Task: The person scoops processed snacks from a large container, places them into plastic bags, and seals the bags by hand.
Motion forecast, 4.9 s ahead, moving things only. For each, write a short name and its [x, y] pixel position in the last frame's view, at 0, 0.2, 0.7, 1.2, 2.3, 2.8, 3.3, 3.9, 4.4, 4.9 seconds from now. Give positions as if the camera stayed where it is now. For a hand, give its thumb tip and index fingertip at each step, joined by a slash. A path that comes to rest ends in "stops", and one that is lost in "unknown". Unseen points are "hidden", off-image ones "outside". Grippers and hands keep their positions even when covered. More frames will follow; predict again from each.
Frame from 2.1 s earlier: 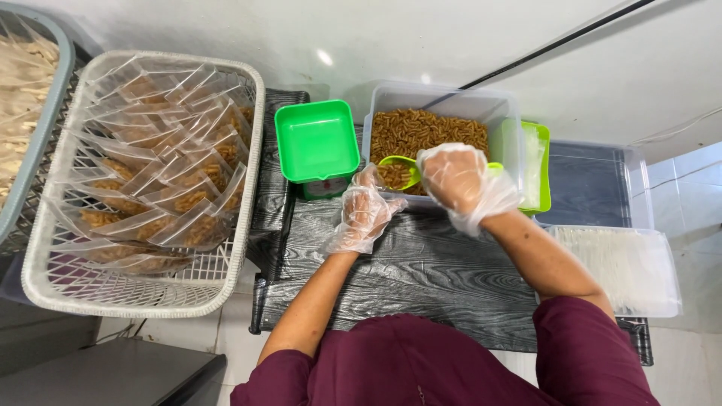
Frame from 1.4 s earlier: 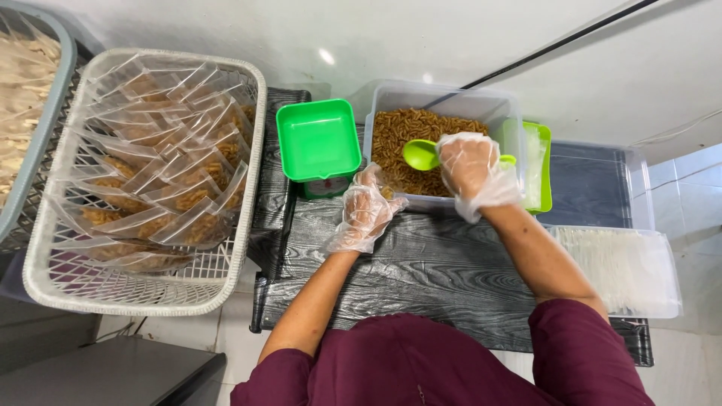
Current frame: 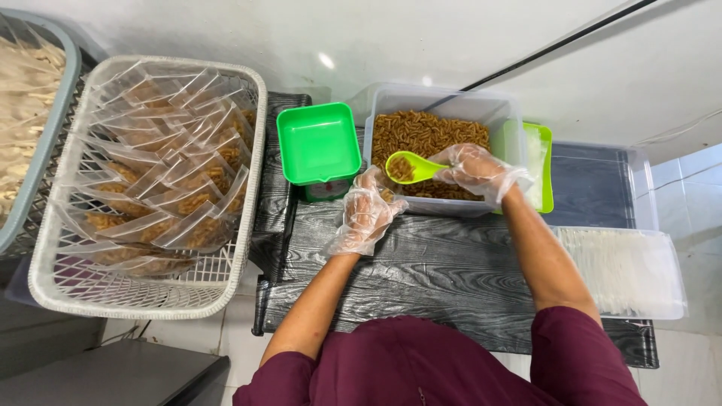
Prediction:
lime green plastic scoop: [424, 169] [428, 167] [413, 175] [435, 155] [422, 176] stops
clear plastic bag filled with snacks: [381, 195] [381, 195] [383, 195] [367, 208] [381, 209] [363, 213] [365, 208] [347, 210] [350, 207] [348, 214]
left hand: [402, 205]/[378, 172] [402, 205]/[378, 172] [404, 201]/[376, 168] [382, 206]/[366, 175] [403, 217]/[377, 189] [388, 231]/[359, 188] [334, 228]/[332, 213] [315, 222]/[317, 217] [328, 217]/[325, 194] [335, 235]/[334, 214]
right hand: [440, 182]/[435, 173] [440, 170]/[435, 163] [422, 204]/[423, 203] [435, 155]/[440, 161] [369, 219]/[382, 203] [375, 195]/[384, 210] [380, 187]/[387, 209] [368, 193]/[366, 213] [361, 192]/[363, 209] [355, 196]/[361, 215]

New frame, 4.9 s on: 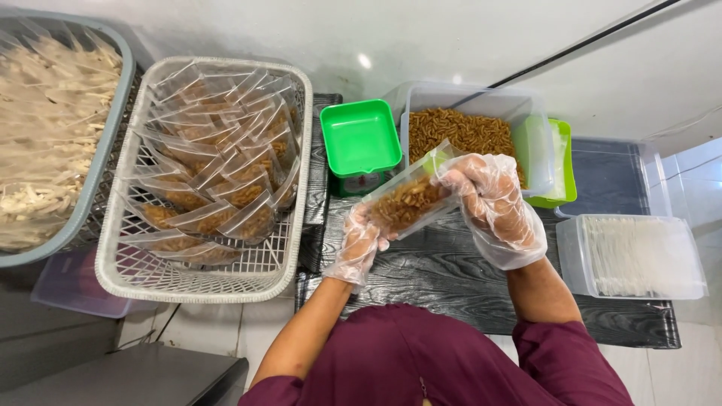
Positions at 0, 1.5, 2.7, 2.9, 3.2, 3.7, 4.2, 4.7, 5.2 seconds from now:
clear plastic bag filled with snacks: [408, 196] [390, 217] [363, 126] [362, 125] [361, 127] [375, 114] [372, 130] [371, 135] [365, 117]
left hand: [384, 222]/[381, 202] [374, 222]/[377, 219] [346, 129]/[350, 126] [347, 129]/[350, 123] [347, 131]/[346, 121] [346, 148]/[335, 130] [347, 158]/[344, 158] [348, 157]/[350, 163] [353, 172]/[337, 154]
right hand: [439, 171]/[441, 189] [408, 215]/[405, 213] [394, 119]/[382, 108] [396, 120]/[387, 108] [397, 123]/[392, 97] [389, 100]/[396, 104] [415, 111]/[421, 114] [408, 113]/[412, 119] [377, 99]/[385, 100]

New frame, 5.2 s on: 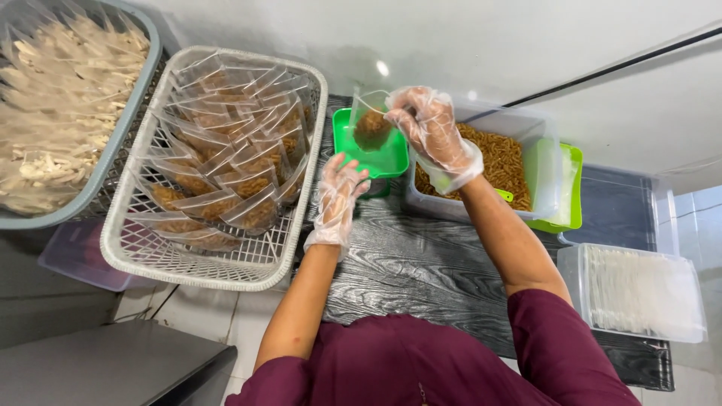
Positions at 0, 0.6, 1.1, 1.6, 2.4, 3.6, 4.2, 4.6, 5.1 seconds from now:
lime green plastic scoop: [467, 184] [467, 184] [464, 182] [463, 183] [450, 182] [425, 81] [411, 87] [425, 81] [470, 181]
left hand: [355, 176]/[342, 156] [366, 233]/[363, 224] [358, 276]/[359, 257] [359, 272]/[354, 267] [358, 271]/[356, 263] [361, 280]/[364, 252] [356, 275]/[359, 258] stops
right hand: [383, 108]/[391, 109] [385, 117]/[391, 94] [463, 188]/[470, 184] [480, 183]/[481, 184] [457, 188]/[461, 180] [446, 89]/[447, 81] [437, 93]/[435, 89] [453, 101]/[456, 97] [479, 188]/[484, 183]

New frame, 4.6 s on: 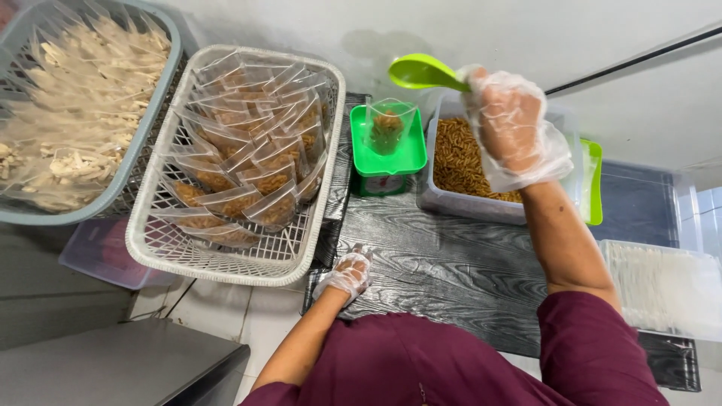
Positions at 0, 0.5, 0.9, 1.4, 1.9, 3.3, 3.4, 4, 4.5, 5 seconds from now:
lime green plastic scoop: [444, 76] [485, 178] stops
clear plastic bag filled with snacks: [386, 127] [386, 127] [386, 127] [388, 128] [405, 167] [405, 245] [408, 248] [418, 275] [260, 257] [250, 226]
left hand: [372, 273]/[372, 259] [372, 270]/[372, 260] [370, 272]/[371, 259] [373, 277]/[374, 251] [387, 251]/[379, 225] [398, 247]/[391, 240] [398, 251]/[394, 244] [409, 263]/[405, 257] [278, 262]/[256, 271] [284, 246]/[274, 247]
right hand: [472, 96]/[475, 91] [494, 185]/[499, 180] [464, 148]/[465, 135] [404, 119]/[406, 113] [420, 157]/[430, 153] [412, 249]/[421, 248] [413, 252]/[422, 254] [416, 263]/[431, 265] [279, 247]/[286, 240] [271, 209]/[269, 203]

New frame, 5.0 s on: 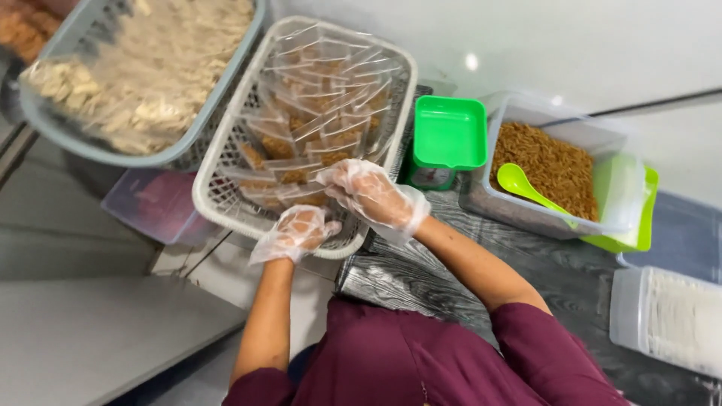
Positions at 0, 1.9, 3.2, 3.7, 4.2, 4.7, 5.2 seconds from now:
clear plastic bag filled with snacks: [316, 194] [346, 196] stops
clear plastic bag, nearly empty: hidden [645, 305] [559, 248] [536, 241] [547, 238] [524, 240] [517, 243]
left hand: [334, 221]/[322, 221] [470, 236]/[476, 227] [522, 254]/[527, 227] [540, 248]/[552, 174] [527, 255]/[545, 185] [500, 281]/[504, 240] [521, 264]/[520, 217]
right hand: [334, 181]/[332, 176] [647, 297]/[650, 302] [595, 236]/[596, 237] [550, 222]/[548, 220] [568, 234]/[567, 209] [555, 240]/[553, 218] [523, 243]/[520, 223]

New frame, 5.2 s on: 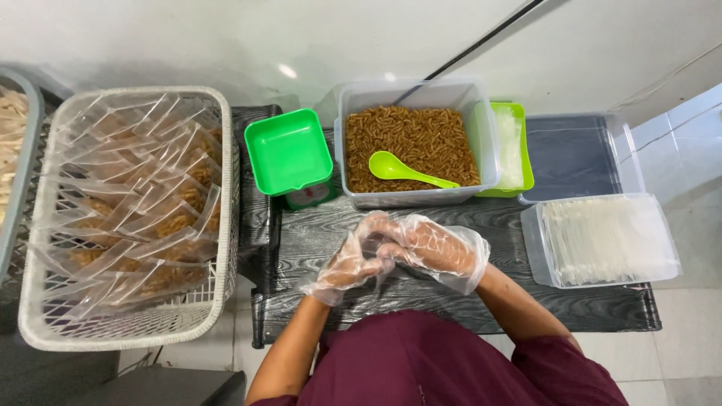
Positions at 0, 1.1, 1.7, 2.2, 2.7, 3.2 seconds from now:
lime green plastic scoop: [407, 173] [384, 130] [387, 176] [403, 150] [387, 168] [422, 145]
clear plastic bag, nearly empty: [380, 246] [341, 238] [347, 212] [360, 197] [364, 191] [355, 216]
left hand: [394, 264]/[386, 213] [359, 241]/[333, 215] [365, 214]/[338, 189] [376, 198]/[346, 171] [380, 192]/[346, 168] [370, 209]/[344, 185]
right hand: [377, 248]/[370, 227] [387, 125]/[395, 130] [403, 174]/[404, 175] [420, 152]/[421, 146] [389, 187]/[395, 193] [443, 153]/[442, 161]

